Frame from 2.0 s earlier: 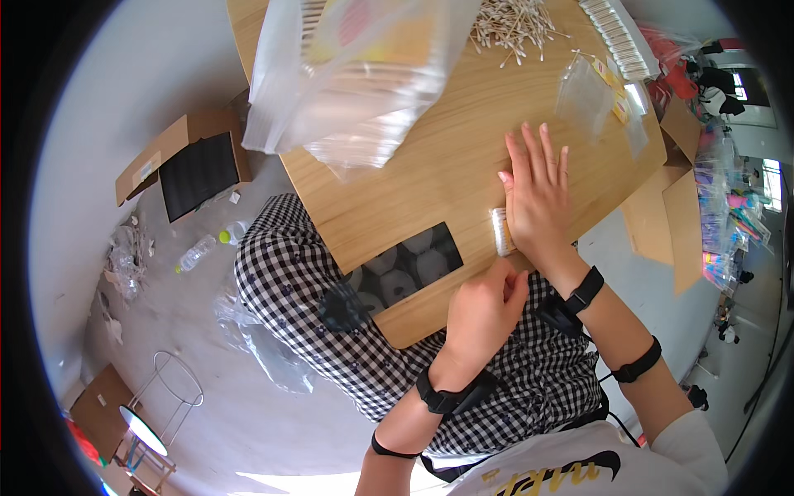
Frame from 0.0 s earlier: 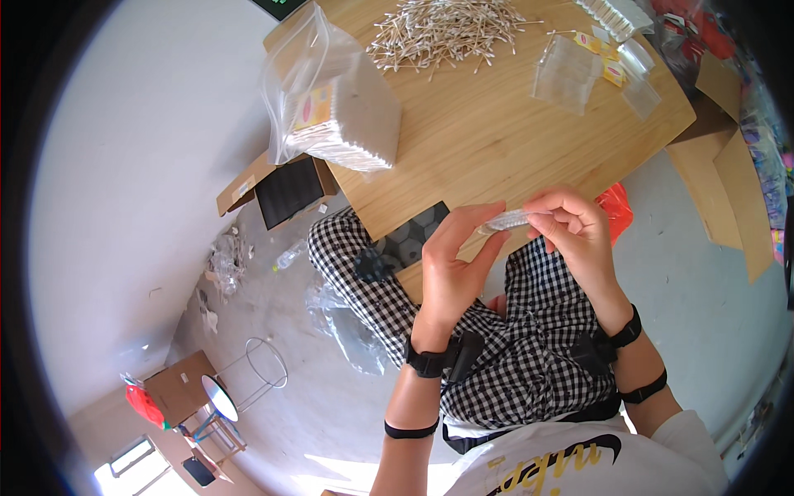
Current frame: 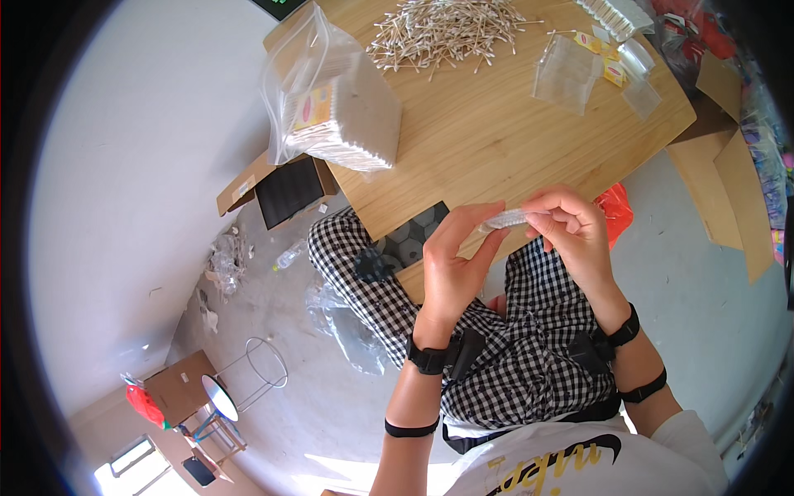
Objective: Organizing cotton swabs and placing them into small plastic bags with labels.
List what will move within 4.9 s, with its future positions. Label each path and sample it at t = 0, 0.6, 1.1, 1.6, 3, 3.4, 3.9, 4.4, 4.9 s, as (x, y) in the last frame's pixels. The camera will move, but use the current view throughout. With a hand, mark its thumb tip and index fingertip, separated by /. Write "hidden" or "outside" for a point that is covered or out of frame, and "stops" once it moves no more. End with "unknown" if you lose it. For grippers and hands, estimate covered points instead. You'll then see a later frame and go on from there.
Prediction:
small labeled packet of cotton swabs: (506, 221) (503, 225) (508, 214) (503, 222) (507, 221) (508, 219) (509, 221) (531, 251) (558, 289)
left hand: (502, 239)/(497, 206) (497, 233)/(497, 215) (498, 218)/(500, 209) (500, 227)/(495, 219) (495, 223)/(494, 213) (499, 225)/(498, 216) (499, 225)/(497, 217) (530, 273)/(507, 245) (570, 347)/(525, 246)
right hand: (532, 215)/(525, 213) (518, 219)/(511, 214) (519, 210)/(517, 208) (514, 221)/(514, 219) (525, 210)/(522, 209) (528, 217)/(527, 215) (528, 215)/(525, 214) (578, 211)/(556, 212) (554, 232)/(536, 240)

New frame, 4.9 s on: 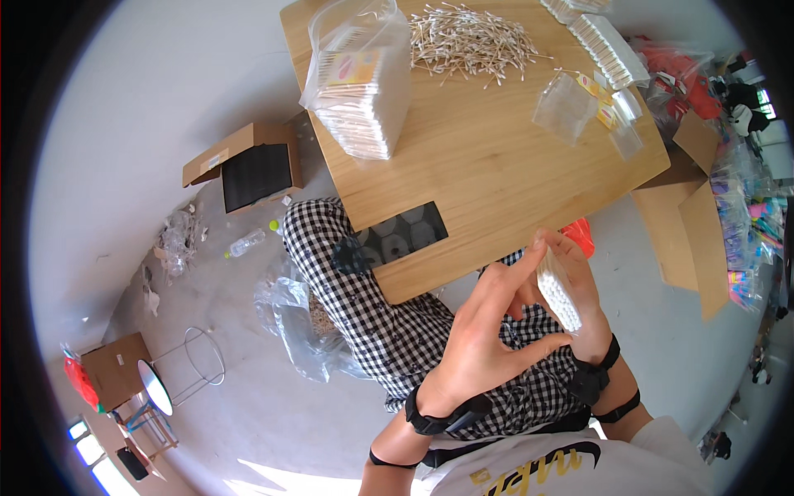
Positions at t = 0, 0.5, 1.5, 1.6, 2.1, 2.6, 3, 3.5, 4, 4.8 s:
small labeled packet of cotton swabs: (557, 291) (544, 311) (521, 294) (521, 295) (533, 319) (536, 333) (562, 301) (565, 208) (532, 119) outside
large clear zip bag of swab packets: (360, 84) (360, 84) (360, 84) (360, 84) (360, 84) (360, 84) (360, 84) (360, 84) (360, 84) (380, 93)
left hand: (564, 348)/(539, 243) (536, 330)/(526, 281) (508, 307)/(489, 249) (508, 308)/(489, 251) (527, 336)/(521, 301) (524, 353)/(533, 314) (554, 337)/(553, 289) (571, 263)/(552, 206) (527, 173)/(446, 135) (323, 32)/(317, 23)
right hand: (553, 240)/(535, 246) (537, 267)/(520, 274) (532, 297)/(532, 267) (531, 302)/(531, 271) (529, 324)/(530, 298) (540, 330)/(534, 311) (567, 301)/(564, 255) (559, 185)/(523, 123) (604, 121)/(541, 89) outside

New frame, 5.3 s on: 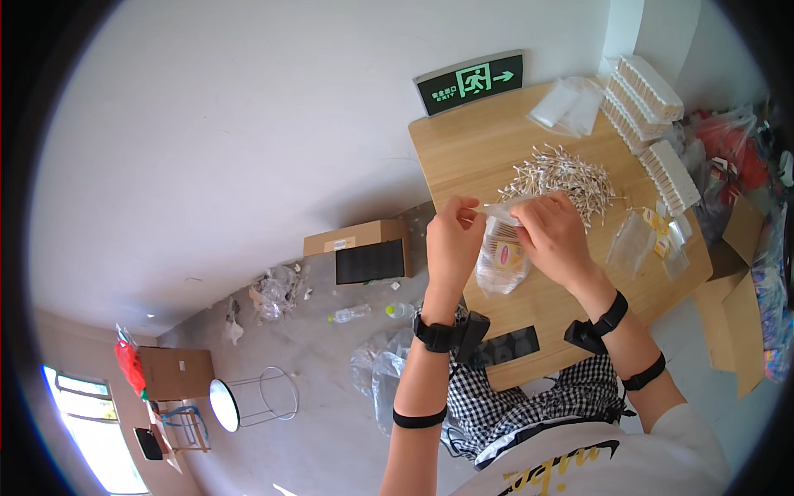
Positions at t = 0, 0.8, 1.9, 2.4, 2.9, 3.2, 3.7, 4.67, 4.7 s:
large clear zip bag of swab packets: (502, 252) (506, 241) (507, 242) (514, 246) (524, 258) (524, 259) (531, 255) (529, 267) (532, 268)
left hand: (478, 217)/(473, 205) (509, 252)/(504, 250) (514, 288)/(515, 256) (522, 292)/(524, 263) (532, 306)/(534, 273) (538, 301)/(532, 270) (544, 305)/(534, 261) (520, 280)/(511, 281) (521, 281)/(513, 278)
right hand: (519, 227)/(517, 217) (511, 244)/(517, 230) (543, 247)/(546, 225) (548, 257)/(553, 230) (559, 273)/(565, 244) (557, 273)/(562, 245) (555, 270)/(561, 242) (569, 248)/(567, 245) (573, 254)/(571, 251)

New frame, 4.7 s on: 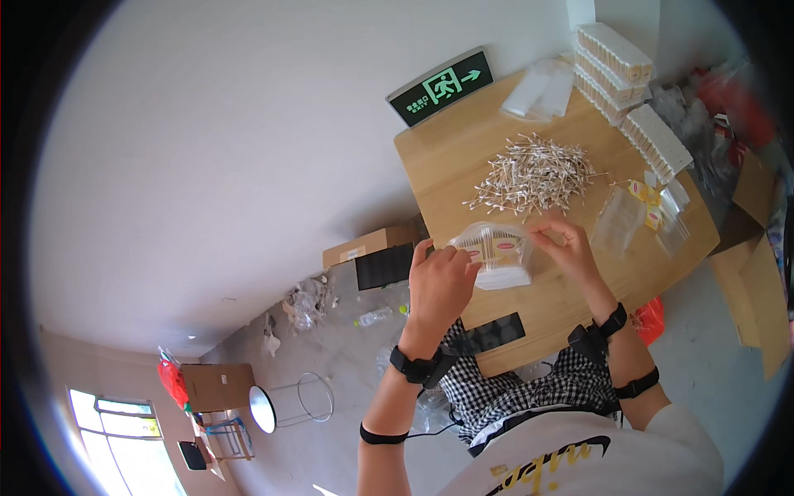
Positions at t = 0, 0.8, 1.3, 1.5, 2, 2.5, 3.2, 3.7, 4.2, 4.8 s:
large clear zip bag of swab packets: (496, 254) (517, 264) (525, 262) (523, 260) stops
left hand: (479, 267)/(470, 265) (534, 255)/(535, 250) (521, 254)/(523, 250) (515, 256)/(517, 251) (497, 261)/(494, 258) (470, 266)/(472, 264) (448, 275)/(448, 267) (508, 274)/(504, 235) (515, 269)/(504, 242) (510, 275)/(494, 252)
right hand: (529, 237)/(529, 235) (543, 252)/(546, 248) (554, 247)/(557, 247) (559, 245)/(562, 245) (567, 242)/(570, 243) (568, 240)/(571, 241) (571, 240)/(573, 236) (520, 271)/(562, 207) (527, 266)/(560, 208) (518, 258)/(549, 208)

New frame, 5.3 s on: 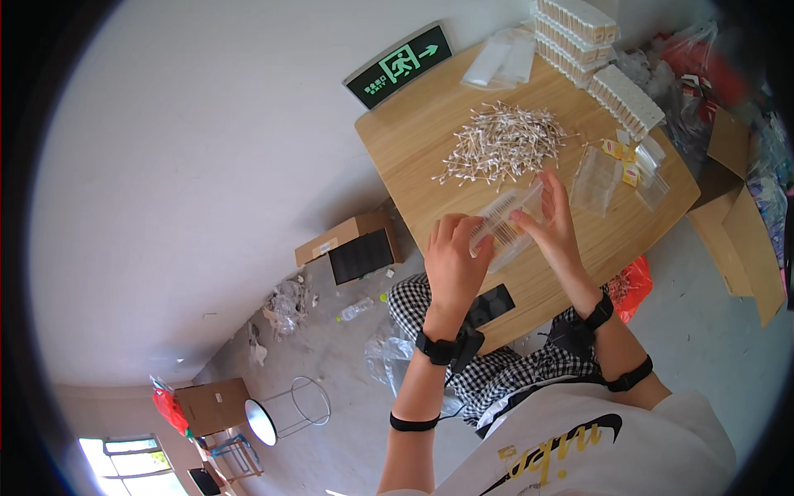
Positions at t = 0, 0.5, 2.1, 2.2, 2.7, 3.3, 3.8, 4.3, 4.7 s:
large clear zip bag of swab packets: (507, 224) (507, 224) (527, 254) (514, 253) (519, 260) (516, 261) (515, 261) (517, 262) (533, 253)
left hand: (487, 240)/(478, 223) (485, 233)/(477, 222) (477, 229)/(482, 233) (460, 243)/(463, 246) (475, 249)/(470, 218) (479, 261)/(467, 229) (468, 268)/(459, 241) (467, 253)/(470, 253) (485, 229)/(486, 228)
right hand: (509, 218)/(541, 171) (515, 214)/(525, 179) (498, 203)/(501, 190) (511, 200)/(517, 180) (560, 230)/(567, 214) (554, 237)/(562, 218) (554, 235)/(561, 217) (555, 237)/(565, 221) (583, 241)/(570, 239)

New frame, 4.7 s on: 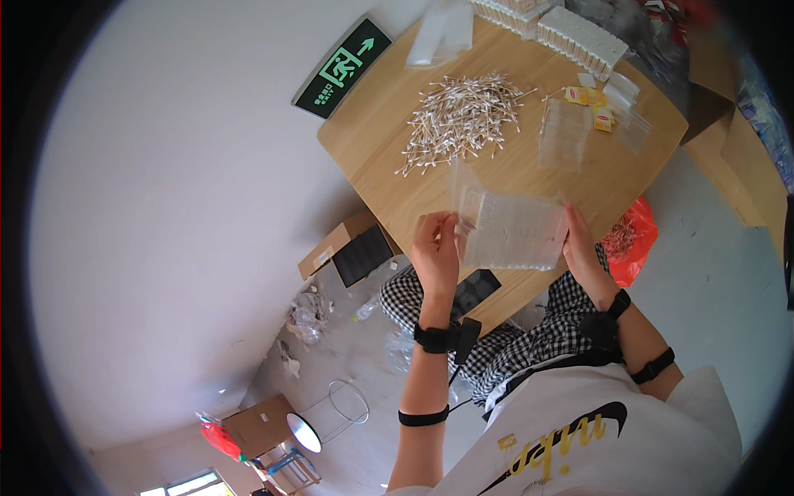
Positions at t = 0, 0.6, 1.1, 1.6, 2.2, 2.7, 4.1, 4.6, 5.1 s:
large clear zip bag of swab packets: (510, 229) (503, 219) (491, 230) (498, 231) (500, 221) (570, 260) (603, 54) (580, 30) (580, 22)
left hand: (449, 218)/(451, 216) (450, 249)/(458, 244) (446, 239)/(434, 216) (484, 241)/(458, 213) (444, 224)/(443, 226) (576, 257)/(613, 240) (383, 323)/(376, 316) (413, 312)/(398, 307) (420, 306)/(406, 300)
right hand: (564, 204)/(553, 203) (577, 201)/(567, 197) (538, 196)/(543, 184) (523, 204)/(532, 175) (548, 202)/(545, 197) (573, 208)/(540, 219) (646, 70)/(637, 69) (618, 60)/(622, 60) (607, 75)/(619, 59)

